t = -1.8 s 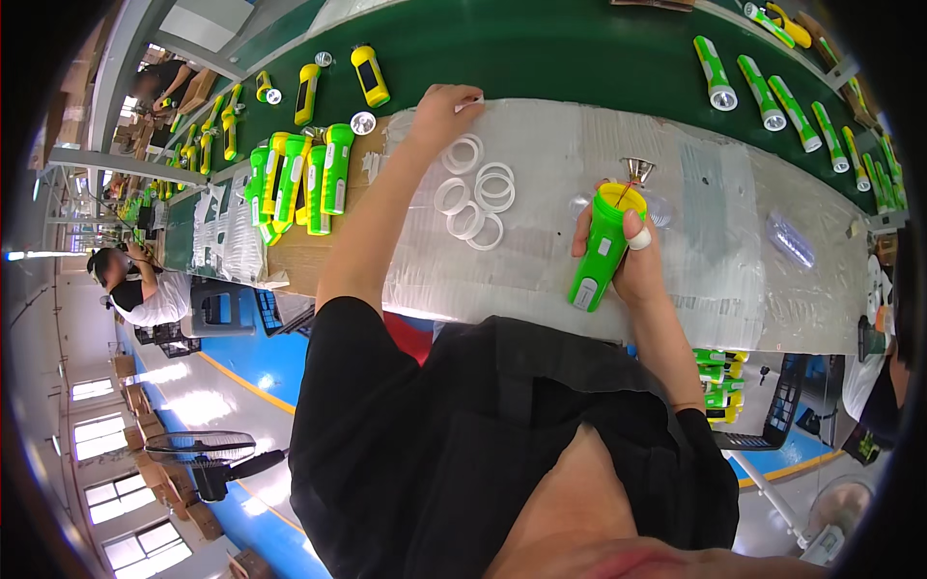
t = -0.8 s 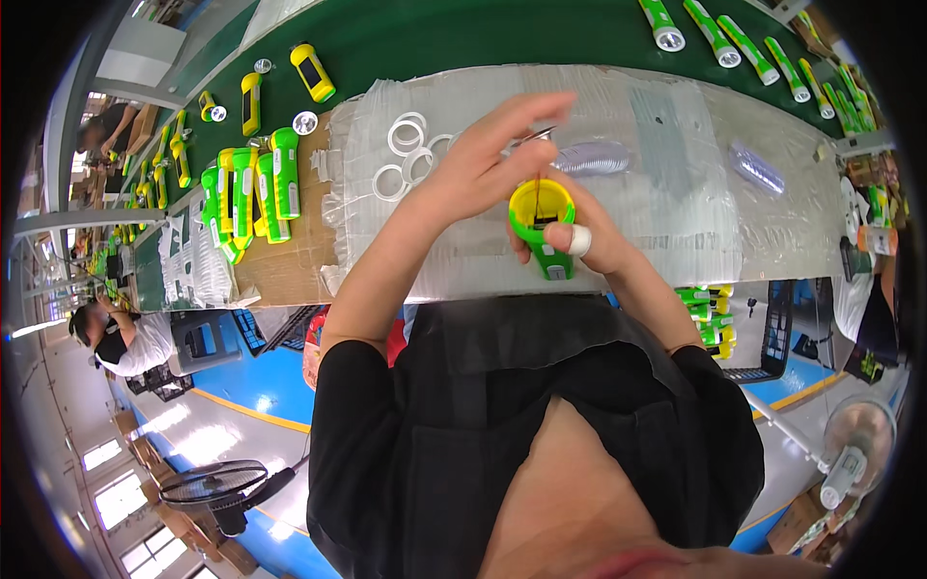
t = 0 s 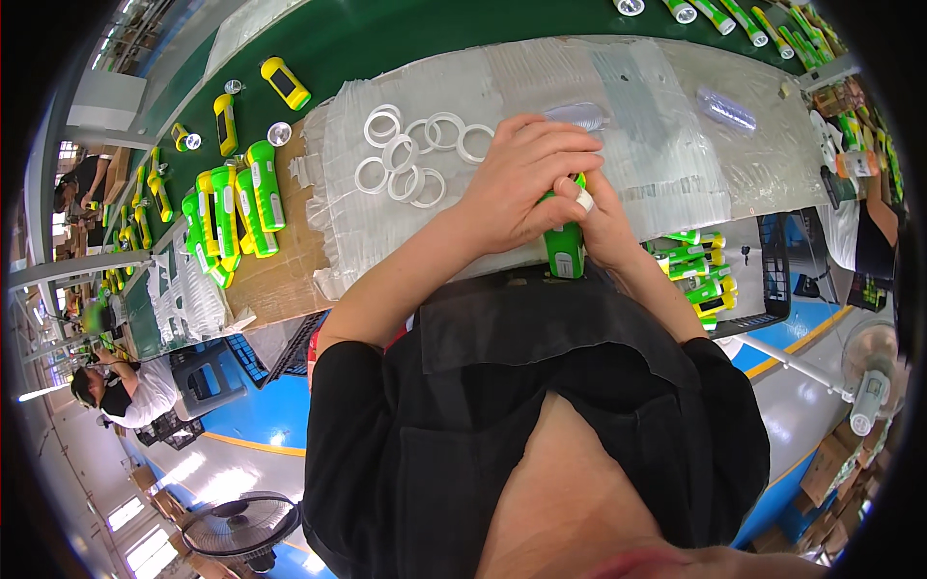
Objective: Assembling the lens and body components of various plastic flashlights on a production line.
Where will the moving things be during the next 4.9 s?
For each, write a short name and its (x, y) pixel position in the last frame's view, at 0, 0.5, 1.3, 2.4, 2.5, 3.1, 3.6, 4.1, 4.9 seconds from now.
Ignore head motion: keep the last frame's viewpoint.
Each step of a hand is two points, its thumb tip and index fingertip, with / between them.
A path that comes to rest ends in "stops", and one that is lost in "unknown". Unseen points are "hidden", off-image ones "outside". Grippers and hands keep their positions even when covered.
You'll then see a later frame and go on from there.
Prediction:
green and yellow flashlight: (563, 232) (594, 203) (535, 206) (506, 157) (505, 158) (518, 156) (532, 156) stops
white plastic ring: (477, 142) (477, 142) (477, 142) (457, 115) (467, 115) (528, 109) (549, 116) stops
left hand: (581, 205)/(598, 155) (521, 155)/(517, 112) (510, 171)/(536, 139) (480, 164)/(468, 116) (487, 163)/(476, 116) (532, 150)/(521, 100) (567, 158)/(546, 113) stops
right hand: (559, 172)/(547, 140) (606, 155)/(575, 133) (515, 171)/(495, 146) (478, 139)/(474, 102) (477, 142)/(472, 103) (545, 133)/(533, 80) (569, 141)/(549, 96) (577, 141)/(553, 92) (576, 139)/(563, 95)

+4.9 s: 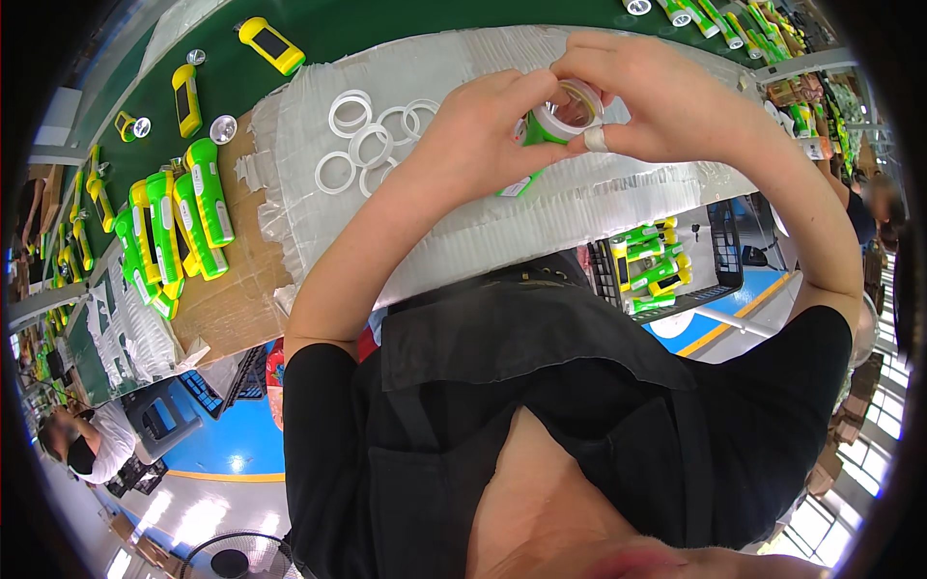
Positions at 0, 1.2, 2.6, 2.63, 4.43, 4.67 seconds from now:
green and yellow flashlight: (536, 145) (548, 159) (544, 190) (545, 189) (586, 32) outside
white plastic ring: (568, 109) (583, 107) (581, 118) (580, 121) (567, 28) (543, 5)
left hand: (568, 148)/(557, 103) (581, 143)/(574, 100) (579, 158)/(569, 110) (579, 155)/(570, 110) (514, 87)/(500, 49) (490, 59)/(478, 32)
right hand: (586, 133)/(577, 87) (576, 127)/(582, 88) (557, 144)/(587, 100) (554, 137)/(585, 98) (553, 17)/(536, 27) outside

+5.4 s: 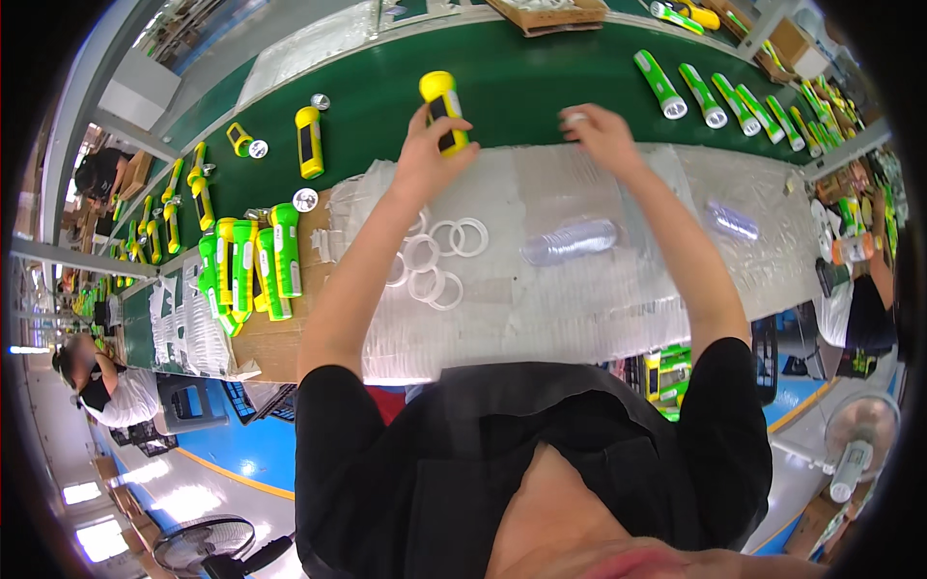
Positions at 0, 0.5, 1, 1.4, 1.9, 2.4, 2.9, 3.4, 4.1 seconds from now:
green and yellow flashlight: (443, 113) (548, 326) (542, 366) (580, 348) (554, 359) (534, 358) (524, 312) (518, 310) (537, 313)
white plastic ring: (468, 236) (468, 236) (468, 236) (468, 236) (468, 236) (468, 236) (464, 225) (505, 254) (564, 266)
left hand: (471, 153)/(462, 127) (524, 218)/(532, 203) (533, 309)/(558, 291) (539, 257)/(532, 216) (536, 305)/(557, 270) (527, 298)/(558, 272) (468, 232)/(478, 191) (510, 282)/(511, 252) (570, 295)/(556, 252)
right hand: (566, 112)/(564, 110) (548, 299)/(515, 267) (527, 309)/(511, 283) (596, 290)/(569, 268) (553, 303)/(529, 283) (539, 289)/(515, 277) (524, 268)/(514, 233) (512, 258)/(502, 220) (577, 279)/(561, 237)

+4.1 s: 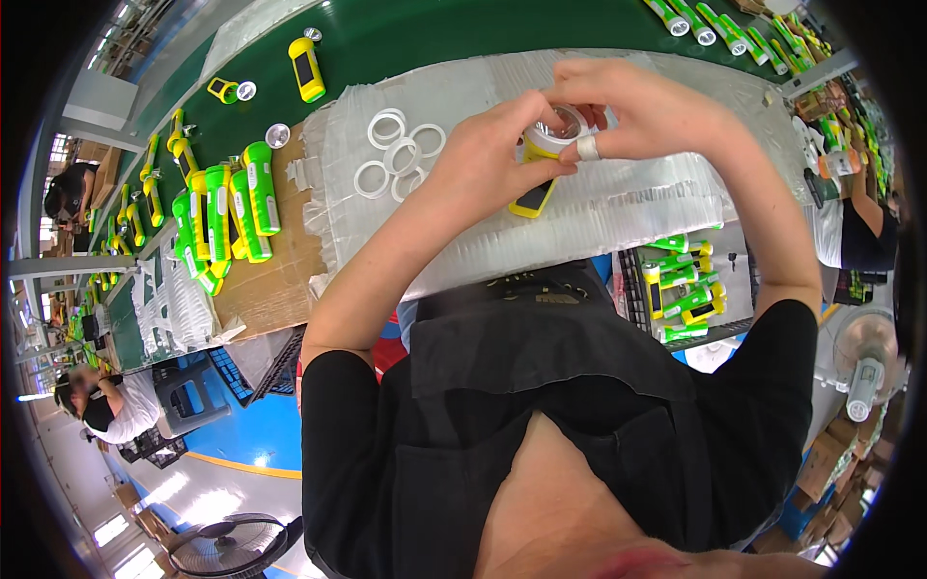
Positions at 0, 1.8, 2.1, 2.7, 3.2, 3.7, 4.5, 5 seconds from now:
green and yellow flashlight: (537, 171) (556, 234) (504, 44) (663, 21) stops
green and yellow flashlight: (307, 68) (307, 68) (307, 68) (373, 26) (549, 154) (533, 222) (585, 193) (510, 224)
white plastic ring: (558, 127) (629, 186) (538, 32) (676, 37) stops
left hand: (567, 168)/(547, 124) (545, 316)/(586, 221) (497, 84)/(500, 38) (389, 58)/(380, 38) (513, 113)/(509, 65) (509, 179)/(535, 163) (535, 161)/(540, 121) (502, 185)/(527, 161)
right hand: (573, 148)/(549, 109) (613, 231)/(587, 138) (530, 24)/(527, 20) (568, 20)/(562, 12) (531, 174)/(506, 142) (506, 192)/(488, 172) (576, 159)/(544, 150) (512, 179)/(489, 168)

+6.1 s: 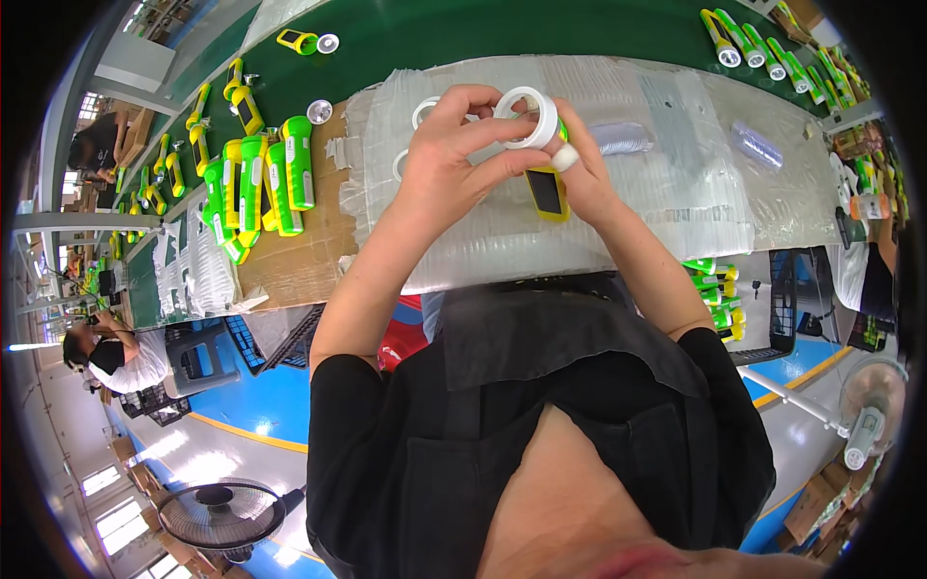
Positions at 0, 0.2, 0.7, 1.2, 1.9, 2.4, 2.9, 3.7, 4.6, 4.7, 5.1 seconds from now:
green and yellow flashlight: (546, 174) (553, 176) (563, 185) (568, 187) (560, 190) (588, 254) (503, 83) (578, 121) (575, 121) (566, 121) (557, 139)
white plastic ring: (524, 119) (536, 122) (578, 132) (594, 122) (591, 132) (696, 201) (539, 61) (614, 116) (607, 103) (605, 92) (603, 80)
left hand: (537, 161)/(535, 126) (544, 165)/(543, 128) (589, 176)/(574, 133) (603, 167)/(586, 124) (603, 163)/(593, 122) (607, 315)/(650, 232) (509, 114)/(502, 67) (546, 137)/(551, 99) (551, 142)/(544, 100) (556, 141)/(546, 95) (583, 154)/(575, 143)
right hand: (539, 133)/(524, 101) (565, 127)/(546, 84) (597, 148)/(571, 103) (579, 134)/(625, 108) (588, 137)/(594, 102) (702, 243)/(661, 145) (522, 47)/(521, 54) (586, 68)/(563, 78) (591, 50)/(560, 68) (613, 27)/(558, 45) (626, 24)/(560, 39)

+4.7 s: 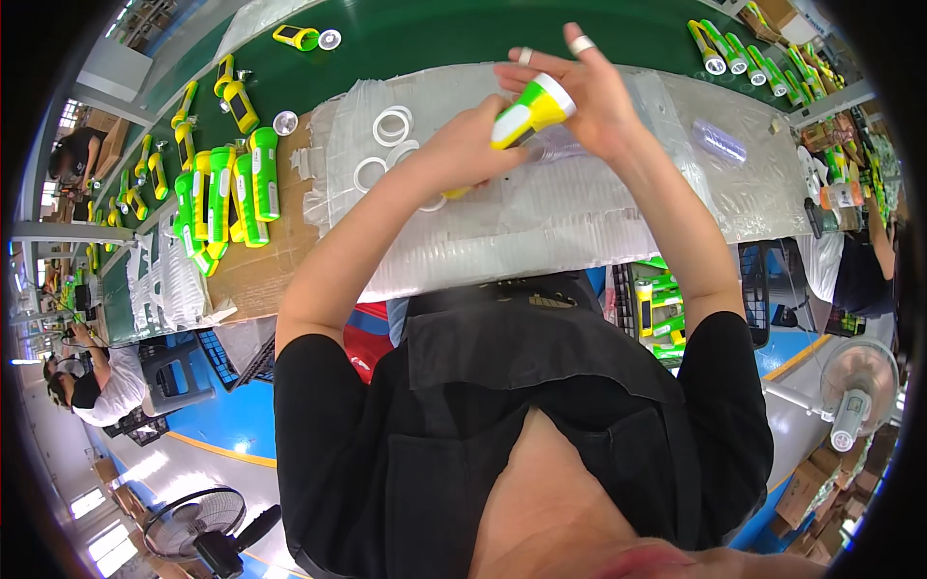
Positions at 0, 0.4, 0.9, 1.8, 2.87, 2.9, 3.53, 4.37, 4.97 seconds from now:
green and yellow flashlight: (517, 124) (505, 141) (535, 110) (635, 21) (659, 34) stops
green and yellow flashlight: (295, 36) (295, 36) (295, 36) (305, 36) (524, 204) (518, 210) (556, 239) (514, 253) (481, 171)
white plastic ring: (556, 94) (550, 80) (567, 86) (649, 41) (669, 45) stops
left hand: (512, 146)/(501, 102) (535, 155)/(529, 146) (514, 139)/(503, 107) (349, 29)/(333, 29) (463, 127)/(475, 121) (466, 132)/(480, 130) (538, 156)/(535, 130) (495, 209)/(522, 188) (393, 173)/(431, 148)
right hand: (567, 31)/(514, 52) (579, 28)/(516, 46) (556, 60)/(519, 65) (641, 34)/(658, 29) (484, 197)/(475, 154) (474, 200)/(469, 162) (558, 180)/(530, 175) (500, 210)/(482, 199) (476, 142)/(467, 118)

